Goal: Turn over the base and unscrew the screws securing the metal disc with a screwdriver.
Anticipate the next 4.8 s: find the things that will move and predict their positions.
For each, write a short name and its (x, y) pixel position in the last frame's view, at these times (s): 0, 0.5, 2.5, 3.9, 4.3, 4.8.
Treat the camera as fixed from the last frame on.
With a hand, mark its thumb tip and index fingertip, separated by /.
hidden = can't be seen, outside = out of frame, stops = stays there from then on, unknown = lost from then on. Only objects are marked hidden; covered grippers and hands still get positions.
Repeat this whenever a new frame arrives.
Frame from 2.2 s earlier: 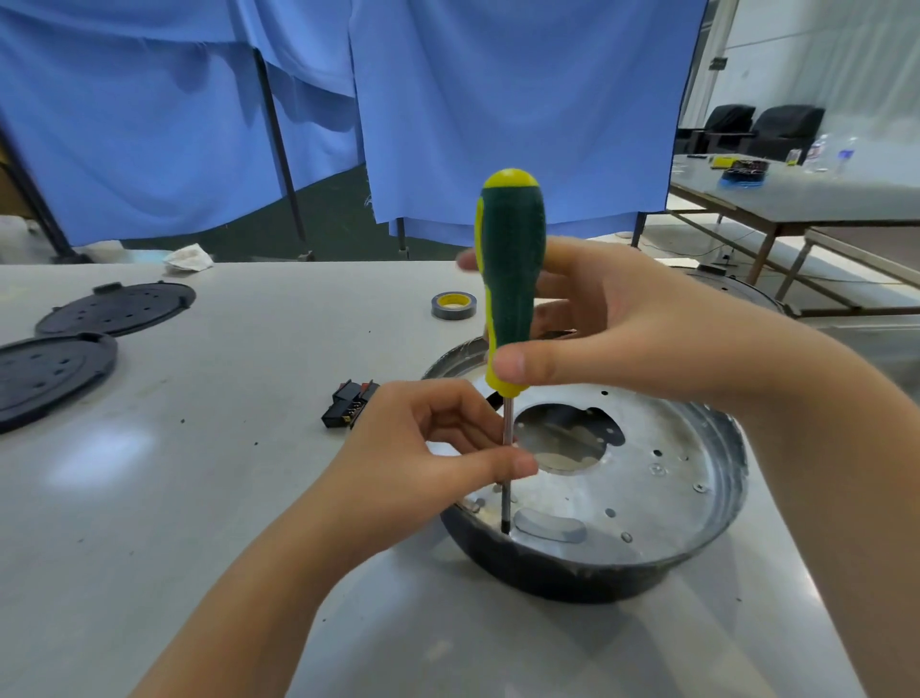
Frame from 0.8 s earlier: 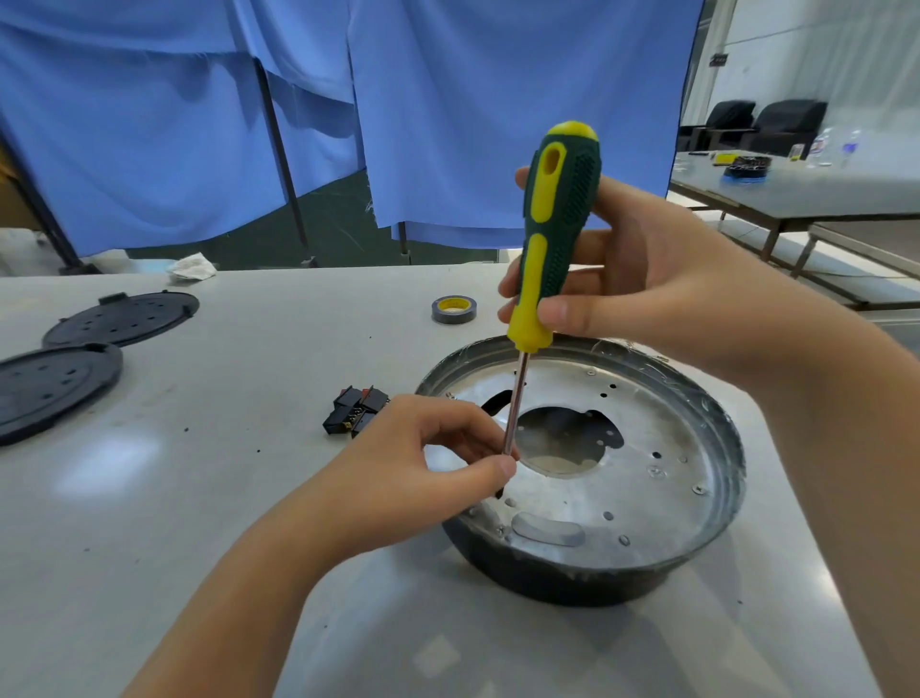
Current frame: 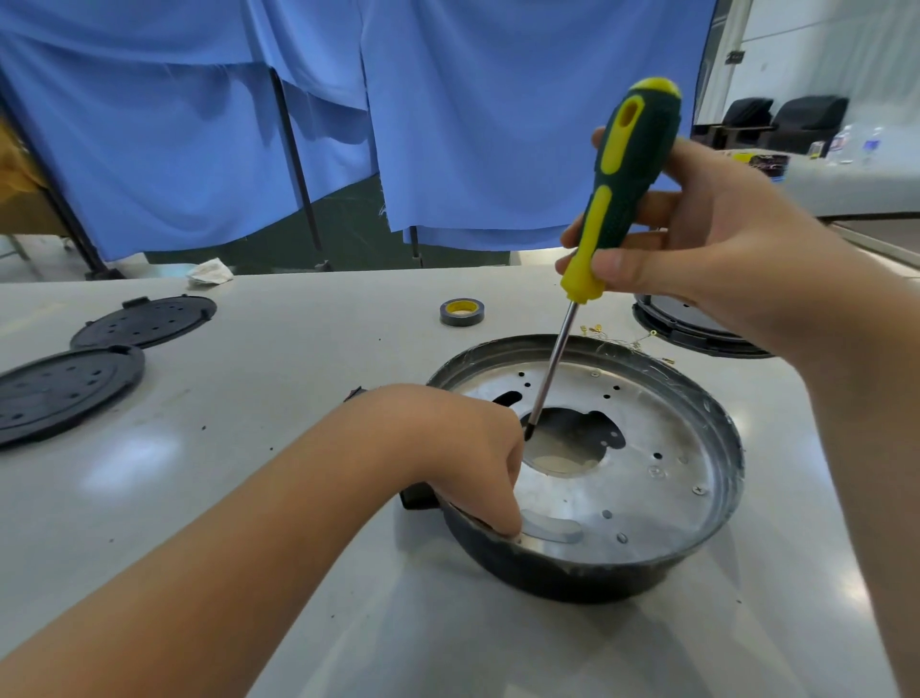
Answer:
green and yellow screwdriver: (605, 227) (600, 258) (566, 312) (569, 314) (575, 303) (633, 285)
round black base with metal disc: (581, 463) (581, 463) (581, 463) (581, 463) (576, 456) (544, 447)
left hand: (525, 515)/(497, 509) (526, 521)/(501, 504) (516, 470)/(509, 472) (428, 411)/(427, 420) (424, 445)/(444, 411) (403, 395)/(438, 382)
right hand: (601, 265)/(580, 159) (592, 290)/(566, 190) (554, 358)/(535, 302) (550, 359)/(537, 295) (555, 339)/(547, 287) (631, 298)/(600, 261)

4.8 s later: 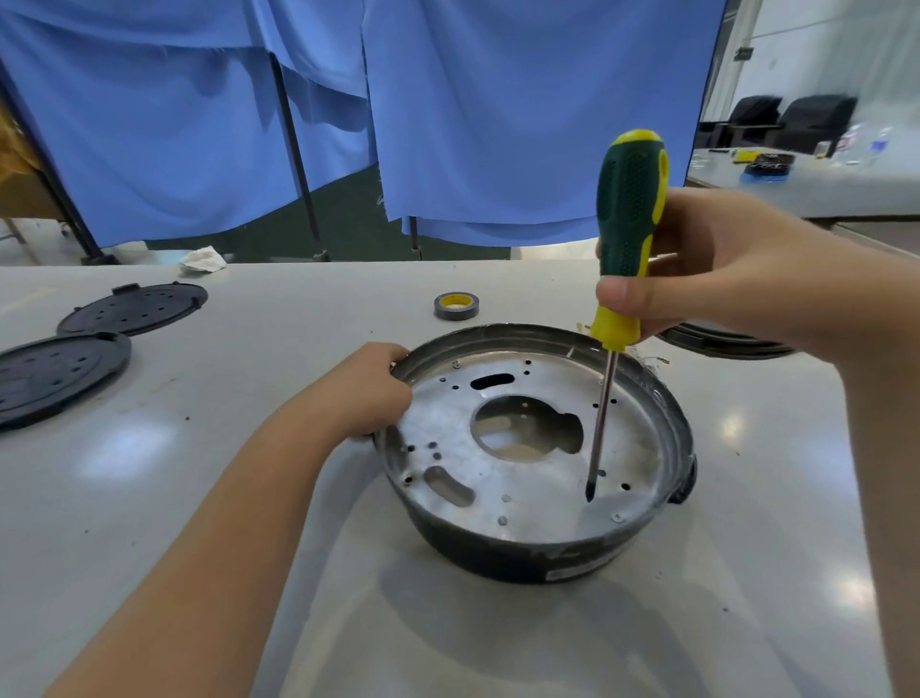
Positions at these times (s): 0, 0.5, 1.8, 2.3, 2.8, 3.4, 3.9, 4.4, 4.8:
green and yellow screwdriver: (622, 281) (584, 322) (592, 351) (611, 350) (612, 352) (601, 345) (583, 344) stops
round black base with metal disc: (532, 446) (514, 471) (515, 469) (519, 477) stops
left hand: (389, 389)/(427, 377) (387, 395)/(438, 359) (388, 379)/(423, 338) (567, 485)/(629, 488) (594, 484)/(627, 479) (591, 491)/(602, 480) (584, 489)/(583, 475) (599, 499)/(565, 483) (603, 503)/(567, 478)
right hand: (619, 294)/(590, 255) (585, 356)/(559, 307) (579, 447)/(571, 379) (621, 420)/(575, 356) (617, 418)/(580, 362) (622, 394)/(527, 320) (609, 368)/(555, 295) (612, 344)/(521, 272) (593, 335)/(528, 247)

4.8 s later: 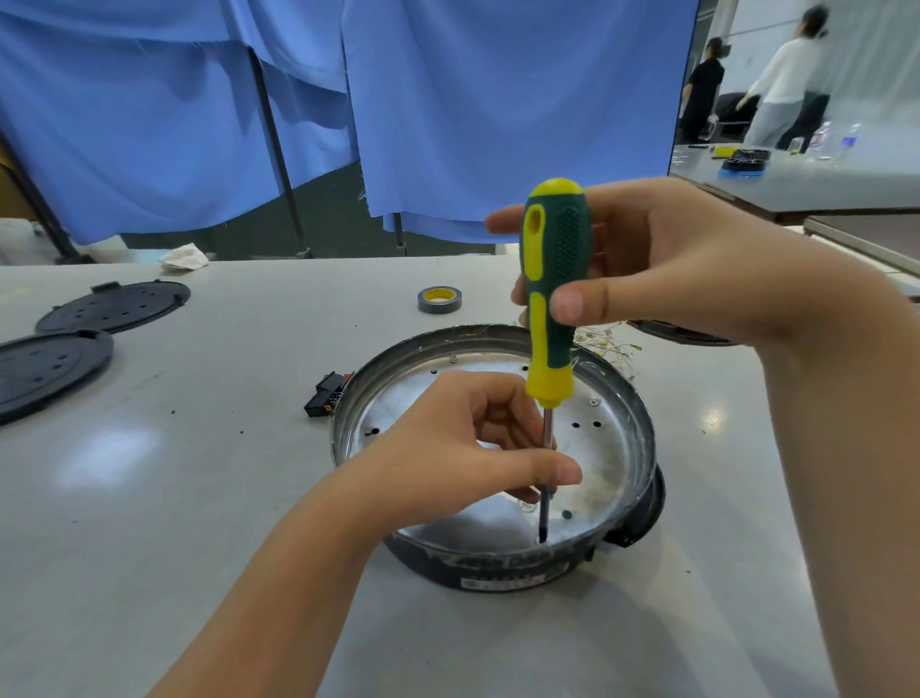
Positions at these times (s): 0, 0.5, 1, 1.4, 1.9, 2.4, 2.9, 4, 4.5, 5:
left hand: (573, 475)/(540, 453) (553, 456)/(580, 453) (563, 477)/(555, 468) (576, 481)/(550, 459) (557, 455)/(576, 446) (585, 484)/(551, 439) (573, 478)/(557, 452) (556, 456)/(576, 440) (553, 447)/(581, 423) (562, 453)/(578, 439)
right hand: (557, 315)/(498, 235) (575, 310)/(494, 226) (579, 346)/(502, 274) (557, 350)/(498, 280) (579, 349)/(481, 247) (584, 374)/(487, 294) (568, 395)/(479, 321) (575, 351)/(491, 278) (571, 335)/(492, 268) (568, 345)/(486, 270)

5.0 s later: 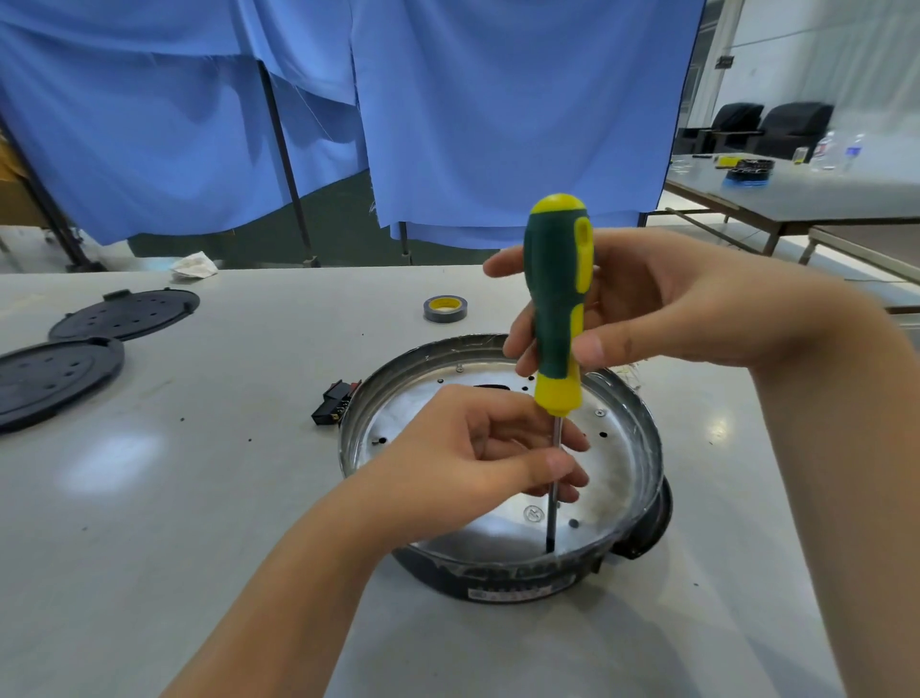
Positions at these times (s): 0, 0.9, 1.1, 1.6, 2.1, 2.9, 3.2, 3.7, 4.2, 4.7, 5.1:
green and yellow screwdriver: (558, 338) (561, 340) (551, 340) (552, 337) (567, 337) (570, 334) (540, 334) (553, 317) (598, 269) (591, 306) (590, 317)
left hand: (569, 464)/(585, 450) (568, 467)/(583, 449) (587, 486)/(550, 455) (594, 479)/(551, 453) (583, 490)/(559, 464) (570, 485)/(582, 475) (593, 499)/(551, 471) (533, 494)/(590, 489) (548, 500)/(574, 504) (544, 546)/(561, 552) (554, 532)/(561, 536)
right hand: (575, 357)/(494, 282) (573, 366)/(520, 334) (576, 384)/(522, 353) (580, 380)/(510, 343) (594, 375)/(514, 329) (577, 368)/(516, 328) (551, 392)/(507, 346) (571, 341)/(530, 315) (603, 302)/(572, 271) (600, 336)/(555, 309) (598, 342)/(553, 316)

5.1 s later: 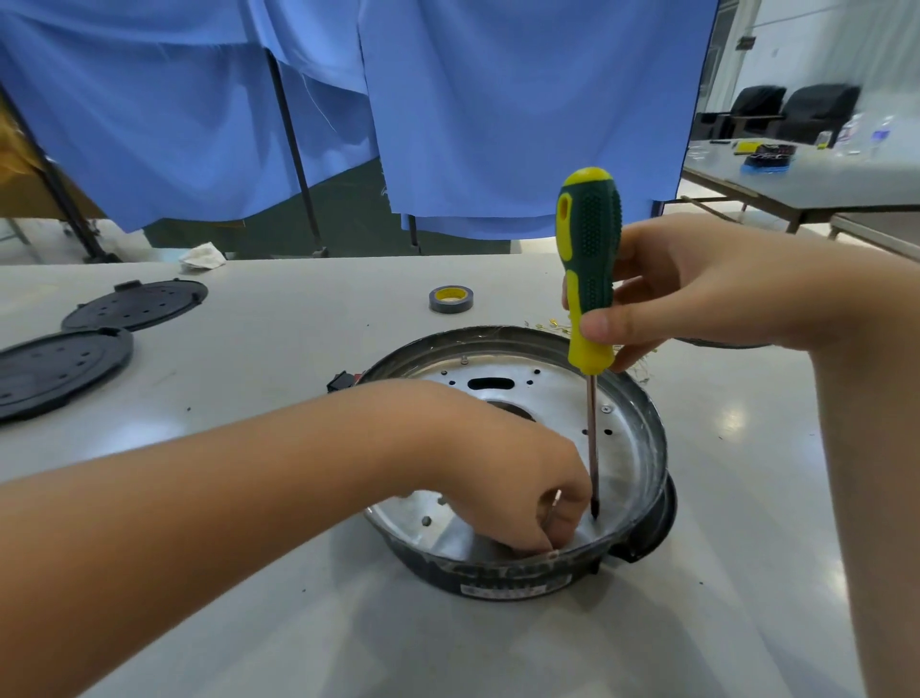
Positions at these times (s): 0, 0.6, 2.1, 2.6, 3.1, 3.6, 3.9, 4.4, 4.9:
green and yellow screwdriver: (591, 307) (585, 307) (585, 308) (585, 310) (562, 293) (541, 292) (548, 291) (626, 250) (638, 251)
long silver screw: hidden hidden (544, 542) (552, 489) (322, 399) hidden hidden hidden hidden
left hand: (554, 527)/(561, 531) (555, 518)/(532, 516) (568, 528)/(558, 530) (539, 470)/(548, 473) (323, 374)/(348, 382) (346, 421)/(342, 429) (325, 381)/(333, 396) (616, 517)/(563, 442) (580, 526)/(574, 433)
right hand: (598, 333)/(554, 306) (597, 332)/(550, 307) (591, 328)/(549, 309) (589, 330)/(544, 311) (569, 322)/(531, 295) (554, 329)/(518, 289) (563, 332)/(526, 291) (610, 262)/(595, 228) (606, 268)/(607, 235)

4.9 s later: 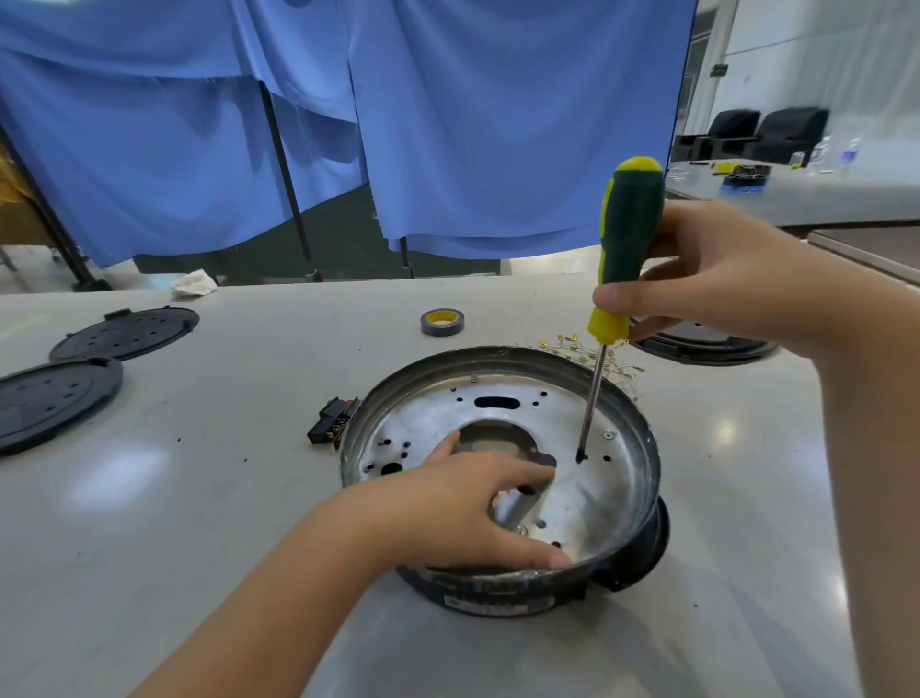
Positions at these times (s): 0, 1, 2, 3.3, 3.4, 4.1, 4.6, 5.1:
green and yellow screwdriver: (620, 281) (613, 290) (575, 332) (569, 357) stops
round black base with metal disc: (500, 476) (521, 481) (502, 477) stops
left hand: (574, 551)/(566, 455) (643, 623)/(614, 480) (574, 570)/(557, 467) (568, 525)/(536, 459) (592, 487)/(578, 457) (557, 476)/(582, 479) (561, 473)/(581, 479) (579, 481)/(574, 472)
right hand: (590, 298)/(590, 265) (598, 313)/(585, 279) (567, 358)/(550, 318) (587, 414)/(562, 348) (576, 412)/(558, 344) (560, 346)/(527, 301) (527, 230)/(549, 268) (567, 204)/(516, 243)

